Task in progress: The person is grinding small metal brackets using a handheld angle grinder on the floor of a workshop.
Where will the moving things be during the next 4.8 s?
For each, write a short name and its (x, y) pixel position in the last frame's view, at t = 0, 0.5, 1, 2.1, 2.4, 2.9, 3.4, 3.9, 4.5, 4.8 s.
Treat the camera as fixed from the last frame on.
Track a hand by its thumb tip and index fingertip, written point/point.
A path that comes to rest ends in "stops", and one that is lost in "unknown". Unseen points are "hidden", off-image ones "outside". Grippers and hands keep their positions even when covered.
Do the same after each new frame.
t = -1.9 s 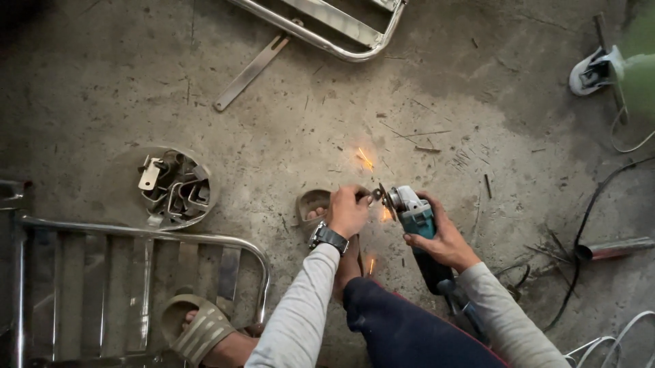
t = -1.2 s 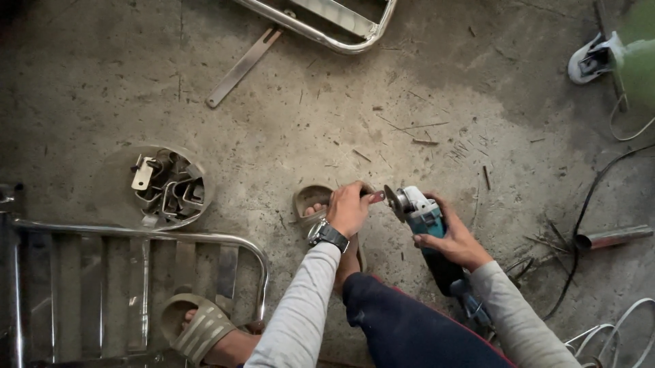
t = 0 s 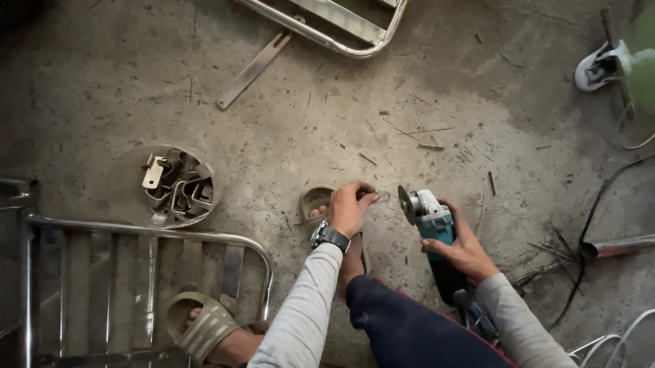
teal angle grinder: (439, 238) (429, 231) (432, 229) (435, 226) (423, 222) (429, 224) (425, 224) (420, 223) (416, 216) (424, 222)
small metal bracket with a hole: (380, 196) (377, 194) (378, 200) (371, 188) (372, 189) (371, 187) (370, 184) stops
left hand: (374, 193)/(371, 189) (371, 188)/(369, 186) (373, 193)/(374, 189) (363, 180)/(359, 177) (365, 184)/(362, 179) stops
right hand: (424, 242)/(438, 199) (422, 248)/(421, 204) (424, 242)/(428, 198) (419, 237)/(434, 193) (412, 235)/(421, 192) (419, 240)/(425, 195) (419, 238)/(422, 195) (413, 234)/(415, 192) (407, 229)/(417, 186) (412, 235)/(421, 193)

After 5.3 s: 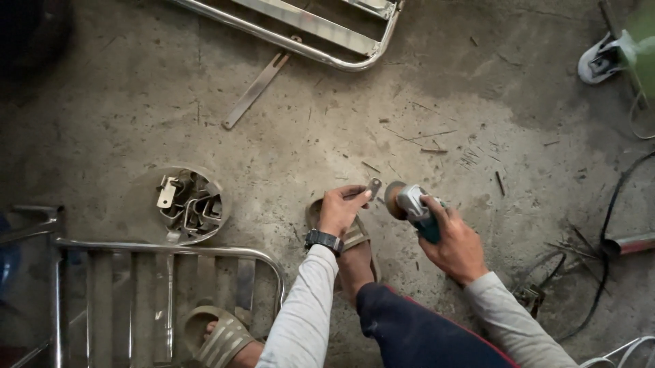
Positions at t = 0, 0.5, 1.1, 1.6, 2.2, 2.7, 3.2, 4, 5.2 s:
teal angle grinder: (429, 225) (428, 202) (428, 198) (444, 235) (458, 221) (447, 220) (445, 228) (444, 215) (445, 213)
small metal bracket with a hole: (374, 188) (378, 191) (374, 195) (372, 189) (371, 187) (369, 187) (369, 186) (371, 188) (391, 211)
left hand: (371, 191)/(365, 189) (377, 194)/(369, 193) (374, 194)/(367, 190) (372, 193)/(366, 189) (371, 192)/(365, 188) (369, 191)/(364, 187) (366, 193)/(363, 187) (369, 191)/(363, 187) (363, 221)/(358, 204)
right hand: (420, 238)/(424, 196) (424, 215)/(425, 178) (419, 211)/(430, 172) (450, 212)/(438, 208) (460, 214)/(455, 210) (458, 214)/(439, 223) (432, 236)/(446, 239) (429, 234)/(458, 219) (388, 214)/(383, 218)

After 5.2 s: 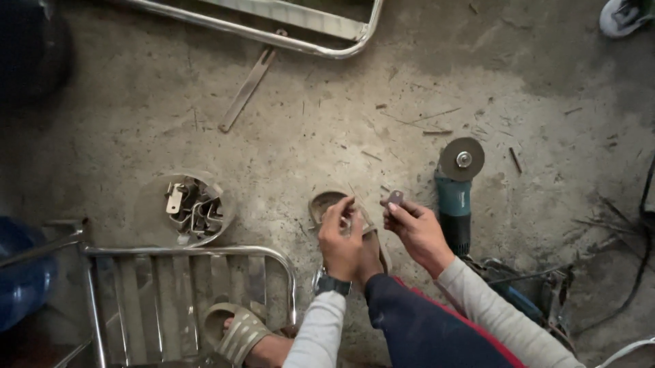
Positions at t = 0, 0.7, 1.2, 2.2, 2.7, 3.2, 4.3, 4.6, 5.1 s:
small metal bracket with a hole: (394, 200) (389, 200) (389, 212) (384, 218) (383, 221) (384, 217) (391, 204) (382, 211) (377, 216)
left hand: (362, 213)/(356, 197) (366, 216)/(365, 210) (366, 216)/(365, 209) (196, 213)/(192, 198) (195, 211)/(193, 197) (196, 213)/(192, 208) (193, 213)/(188, 208) (195, 211)/(188, 207) (188, 205)/(178, 202)
right hand: (390, 204)/(387, 208) (385, 211)/(379, 211) (388, 214)/(383, 216) (383, 222)/(377, 230) (383, 225)/(377, 226) (384, 221)/(379, 224) (392, 213)/(383, 210) (384, 218)/(383, 215) (373, 222)/(374, 227)

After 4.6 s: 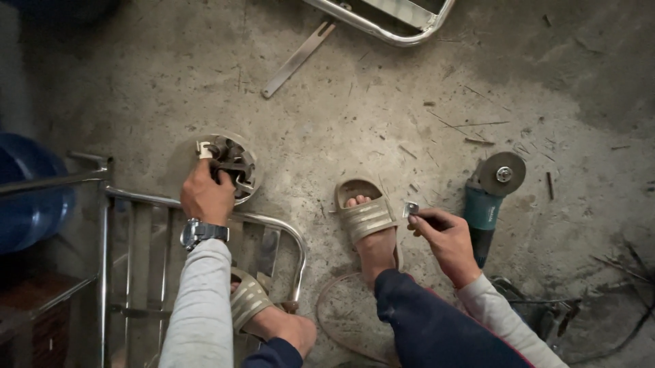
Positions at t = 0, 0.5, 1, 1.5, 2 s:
small metal bracket with a hole: (410, 210) (405, 214) (388, 213) (404, 243) (307, 313)
left hand: (220, 172)/(214, 167) (215, 165)/(206, 160) (202, 185)/(187, 175) (382, 273)/(373, 251) (289, 338)/(288, 320)
right hand: (412, 217)/(409, 214) (400, 218)/(399, 224) (381, 223)/(385, 221) (410, 257)/(411, 247) (301, 329)/(306, 307)

